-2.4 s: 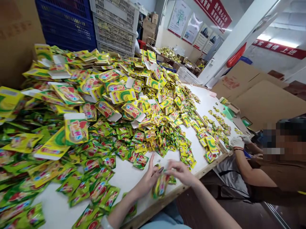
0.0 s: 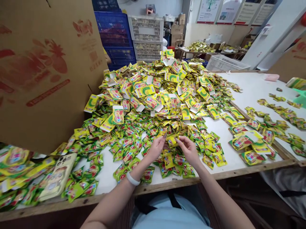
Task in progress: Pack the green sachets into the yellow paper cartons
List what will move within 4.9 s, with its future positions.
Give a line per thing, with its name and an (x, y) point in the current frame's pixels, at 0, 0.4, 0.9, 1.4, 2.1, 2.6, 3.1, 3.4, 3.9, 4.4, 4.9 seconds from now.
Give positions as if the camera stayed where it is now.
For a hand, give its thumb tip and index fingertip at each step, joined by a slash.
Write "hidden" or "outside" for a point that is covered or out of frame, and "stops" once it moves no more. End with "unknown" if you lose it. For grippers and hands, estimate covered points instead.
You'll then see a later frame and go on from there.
yellow paper carton: (118, 115) (118, 115) (118, 115) (118, 115) (121, 110) (166, 143) (165, 146) (165, 149) (166, 150) (168, 151) (221, 129)
small bunch of green sachets: (172, 140) (174, 144) (184, 137) (183, 140) (182, 144) (174, 134) (174, 144) (174, 144) (173, 145) hidden hidden
left hand: (169, 138)/(173, 142) (171, 146)/(172, 144) unknown
right hand: (176, 141)/(175, 140) (174, 149)/(171, 145) (185, 138)/(185, 140) unknown

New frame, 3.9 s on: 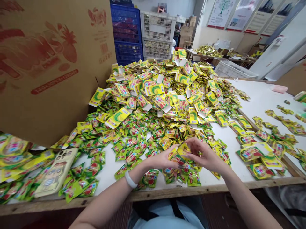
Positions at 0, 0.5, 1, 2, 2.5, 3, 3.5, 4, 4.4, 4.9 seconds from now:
yellow paper carton: (174, 154) (178, 155) (236, 137) (247, 153) stops
yellow paper carton: (118, 118) (118, 118) (118, 118) (118, 118) (118, 118) (118, 118) (136, 115) (173, 140) (169, 141) (173, 148)
small bunch of green sachets: hidden hidden hidden (192, 149) (180, 143) (191, 144) (192, 144) (173, 159) (173, 162) (190, 132)
left hand: (182, 170)/(184, 148) (183, 172)/(183, 144) (170, 143)/(172, 137) (176, 143)/(177, 141) (179, 145)/(174, 134) (149, 125)/(148, 118) (135, 122)/(134, 115) (172, 138)/(181, 141) (166, 137)/(176, 137) (182, 157)/(182, 153)
right hand: (183, 153)/(182, 146) (186, 157)/(183, 159) (229, 140)/(232, 138) (194, 152)/(193, 153) (185, 148)/(186, 148) (189, 150)/(186, 145) (186, 150)/(182, 146) (181, 160)/(171, 154) (178, 165)/(169, 162) (187, 137)/(188, 135)

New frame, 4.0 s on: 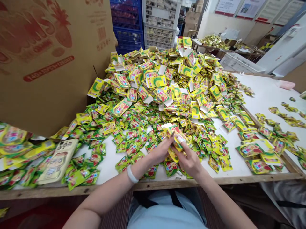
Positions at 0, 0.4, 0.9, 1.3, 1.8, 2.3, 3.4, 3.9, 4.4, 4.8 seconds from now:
yellow paper carton: (175, 135) (171, 135) (176, 143) (176, 146) (179, 152) hidden hidden hidden hidden hidden
yellow paper carton: (122, 107) (122, 107) (122, 107) (122, 107) (122, 107) (122, 107) (122, 107) (122, 107) (130, 104) (179, 139)
small bunch of green sachets: (174, 153) (174, 156) (193, 127) (186, 138) hidden hidden hidden hidden hidden hidden
small bunch of green sachets: hidden hidden hidden hidden hidden hidden (173, 135) (187, 143) (196, 141) (186, 129)
left hand: (174, 132)/(183, 136) (167, 131)/(177, 132) (183, 151)/(183, 148) (184, 158)/(184, 149) (186, 168)/(188, 151) (163, 139)/(172, 131) (172, 137)/(175, 129) (144, 110)/(145, 108) (135, 111)/(132, 104) (186, 151)/(183, 139)
right hand: (181, 154)/(172, 149) (178, 159)/(170, 156) (190, 132)/(190, 130) (185, 142)/(189, 148) (187, 155)/(187, 163) (226, 138)/(230, 136) (176, 139)/(180, 140) (184, 144)/(183, 144) (196, 142)/(195, 143) (189, 130)/(189, 127)

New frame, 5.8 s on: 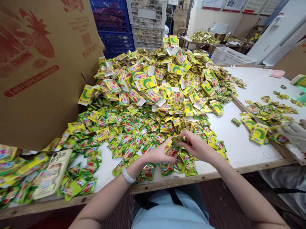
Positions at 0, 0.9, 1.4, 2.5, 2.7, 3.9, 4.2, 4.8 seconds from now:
yellow paper carton: (171, 148) (181, 152) (271, 147) stops
yellow paper carton: hidden hidden hidden hidden hidden (174, 148) (174, 148) (239, 130)
small bunch of green sachets: hidden hidden hidden (172, 132) (179, 132) (178, 140) hidden hidden
left hand: (179, 163)/(180, 139) (186, 168)/(181, 138) (158, 131)/(162, 125) (172, 134)/(170, 132) (171, 123)/(173, 121) (186, 162)/(183, 140) (184, 163)/(183, 141) (166, 131)/(169, 125)
right hand: (180, 143)/(179, 142) (188, 153)/(186, 155) (201, 127)/(198, 121) (177, 138)/(177, 130) (179, 136)/(179, 133) (183, 146)/(176, 149) (182, 147)/(185, 153) (226, 130)/(228, 128)

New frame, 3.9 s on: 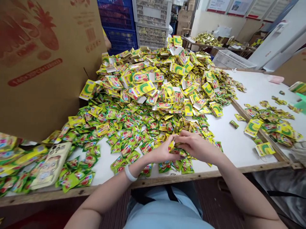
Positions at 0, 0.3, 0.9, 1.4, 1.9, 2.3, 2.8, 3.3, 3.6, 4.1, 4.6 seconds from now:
yellow paper carton: (172, 146) (172, 146) (237, 132) (248, 138) stops
yellow paper carton: (143, 88) (143, 88) (143, 88) (143, 88) (143, 88) (143, 88) (144, 90) (168, 129) (168, 134) (170, 144) (185, 165)
small bunch of green sachets: hidden hidden hidden (173, 125) (170, 129) (172, 127) (188, 132) (172, 143) (190, 128) (177, 140) hidden
left hand: (184, 160)/(182, 138) (182, 161)/(182, 140) (165, 129)/(168, 124) (163, 126)/(161, 125) (166, 135)/(167, 138) (174, 136)/(173, 138) (138, 91)/(130, 85) (169, 130)/(165, 118) (176, 143)/(176, 139) (180, 156)/(178, 130) (191, 178)/(186, 145)
right hand: (181, 144)/(174, 146) (181, 145)/(183, 150) (224, 130)/(225, 129) (175, 127)/(175, 127) (173, 129)/(177, 128) (174, 130)/(178, 125) (185, 133)/(184, 133) (173, 142)/(171, 142) (188, 130)/(189, 128) (181, 145)/(175, 145) (191, 167)/(189, 170)

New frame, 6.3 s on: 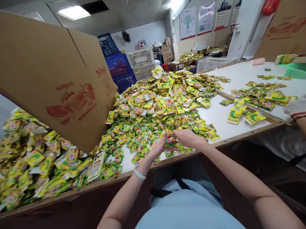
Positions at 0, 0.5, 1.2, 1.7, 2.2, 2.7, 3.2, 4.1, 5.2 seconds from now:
yellow paper carton: hidden hidden (163, 114) (159, 123) (162, 130) (163, 131) (200, 108) stops
small bunch of green sachets: (170, 134) (173, 127) (173, 125) (171, 117) (167, 127) hidden hidden hidden hidden
right hand: (177, 137)/(174, 138) (174, 128)/(172, 129) (173, 124)/(172, 128) (170, 119)/(171, 118) (171, 128)/(166, 127) (169, 134)/(166, 138) (191, 121)/(192, 115) (181, 125)/(181, 127) (179, 127)/(180, 126)

